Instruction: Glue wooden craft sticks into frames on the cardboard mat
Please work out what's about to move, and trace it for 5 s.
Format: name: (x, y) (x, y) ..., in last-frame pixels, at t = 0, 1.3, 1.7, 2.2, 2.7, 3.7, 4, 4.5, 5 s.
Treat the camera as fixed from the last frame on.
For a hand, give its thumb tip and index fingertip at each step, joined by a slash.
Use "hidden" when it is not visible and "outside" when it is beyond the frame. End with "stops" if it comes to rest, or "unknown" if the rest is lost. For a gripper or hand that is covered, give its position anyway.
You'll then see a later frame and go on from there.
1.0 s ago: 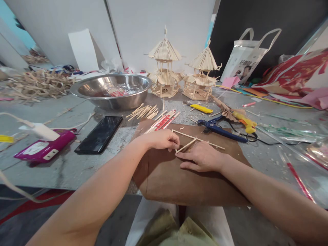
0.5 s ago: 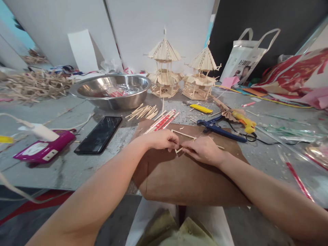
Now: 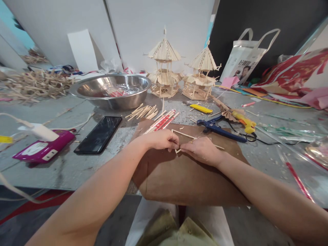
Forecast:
triangular wooden stick frame with one long leg: (189, 139) (189, 137) (187, 137) (189, 135) (189, 135) (194, 131) (194, 129) (187, 117) (180, 108)
left hand: (177, 148)/(175, 151) (176, 143)/(174, 145) (178, 141)/(172, 142) (182, 141)/(176, 139) (182, 138)/(176, 139) (181, 131)/(177, 134) (183, 130)/(179, 133) (176, 122)/(173, 126) (171, 116)/(170, 119)
right hand: (183, 151)/(182, 151) (200, 137)/(200, 140) (199, 140)/(200, 142) (197, 136)/(198, 139) (197, 134)/(199, 138) (193, 135)/(186, 135) (194, 132)/(190, 136) (213, 119)/(220, 127) (203, 129)/(200, 131)

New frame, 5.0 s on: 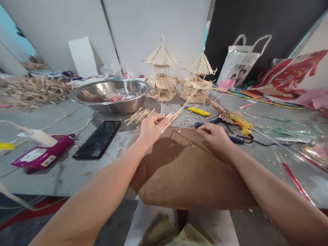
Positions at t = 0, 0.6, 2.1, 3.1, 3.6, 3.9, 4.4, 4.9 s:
triangular wooden stick frame with one long leg: (178, 112) (189, 124) (184, 143) (185, 143) (185, 142) stops
left hand: (169, 120)/(168, 123) (175, 127)/(173, 129) (177, 140)/(178, 140) (180, 145)/(177, 143) (179, 143)/(176, 144) (179, 142)/(176, 143) (182, 144)/(183, 137) (183, 143)/(183, 140)
right hand: (200, 132)/(198, 133) (195, 145)/(195, 149) (198, 137)/(200, 140) (188, 144)/(189, 145) (189, 139)/(190, 143) stops

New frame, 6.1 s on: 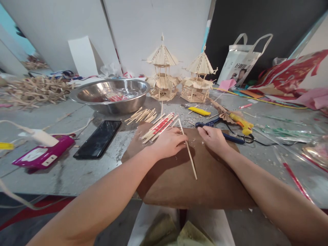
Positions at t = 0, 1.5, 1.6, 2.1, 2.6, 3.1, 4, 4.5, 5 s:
short wooden craft stick: hidden hidden hidden (141, 119) (140, 111) (181, 140) (181, 141) (165, 149) (163, 153)
left hand: (186, 145)/(187, 142) (146, 123)/(143, 122) (146, 123)/(143, 122) (144, 121)/(141, 122) (140, 116)/(139, 118) (172, 141)/(168, 142) (178, 135)/(179, 134) (164, 139)/(167, 136) (166, 144)/(168, 140)
right hand: (199, 129)/(204, 138) (197, 135)/(195, 138) (197, 136)/(195, 138) (196, 137)/(194, 139) (196, 137)/(194, 138) (194, 139)/(190, 139) (186, 149)/(187, 152) (188, 147)/(187, 148) (189, 148)/(187, 148)

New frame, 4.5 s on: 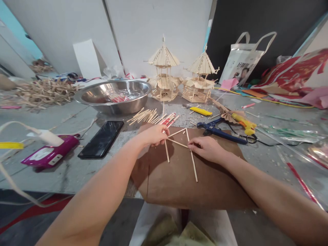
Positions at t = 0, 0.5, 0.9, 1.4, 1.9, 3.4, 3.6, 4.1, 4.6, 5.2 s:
yellow hot glue gun: (245, 124) (245, 124) (245, 124) (245, 124) (245, 124) (239, 109) (212, 118) (202, 129) stops
left hand: (166, 139)/(169, 136) (168, 144)/(169, 140) (167, 144)/(169, 141) (168, 145)/(160, 146) (169, 151)/(160, 153) (166, 147)/(164, 148) (166, 147)/(163, 149) (172, 144)/(168, 146) stops
right hand: (190, 147)/(189, 148) (190, 148)/(188, 148) (190, 148)/(188, 149) (191, 147)/(189, 148) (200, 135)/(199, 138) (230, 115)/(233, 115) (205, 130)/(205, 126) (203, 129)/(199, 136) (203, 129)/(200, 138) (203, 129)/(201, 140)

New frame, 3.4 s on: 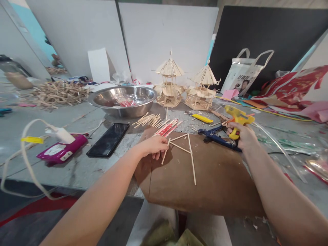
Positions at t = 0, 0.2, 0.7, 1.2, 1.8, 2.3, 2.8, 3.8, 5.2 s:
short wooden craft stick: (166, 151) (165, 152) (169, 149) (171, 148) (170, 148) (171, 148) (171, 148) (171, 147) (165, 130)
yellow hot glue gun: (238, 119) (212, 126) (202, 136) (202, 135) (202, 135) (202, 135) (202, 135) (202, 135) (199, 142)
left hand: (168, 150)/(166, 151) (169, 150)/(165, 152) (174, 148)/(170, 150) (175, 147)/(171, 151) (175, 147)/(171, 150) (175, 147)/(171, 150) (175, 147)/(171, 150) (174, 146)/(171, 149) (164, 127)/(165, 131)
right hand: (229, 124)/(232, 123) (206, 136)/(205, 132) (204, 135)/(200, 142) (204, 135)/(201, 144) (204, 135)/(202, 145) (204, 135)/(202, 144) (204, 136)/(202, 145) (202, 136)/(202, 144) (196, 150)/(194, 144)

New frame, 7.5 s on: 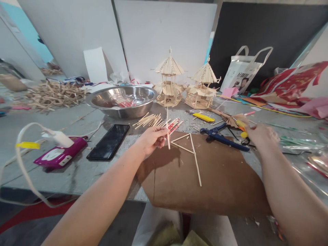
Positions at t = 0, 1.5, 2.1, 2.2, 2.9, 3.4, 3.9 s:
short wooden craft stick: (168, 136) (170, 148) (169, 155) stops
short wooden craft stick: hidden (185, 114) (196, 142) (196, 142) (187, 154) stops
left hand: (171, 132)/(167, 136) (174, 144)/(170, 146) (174, 151)/(169, 154) stops

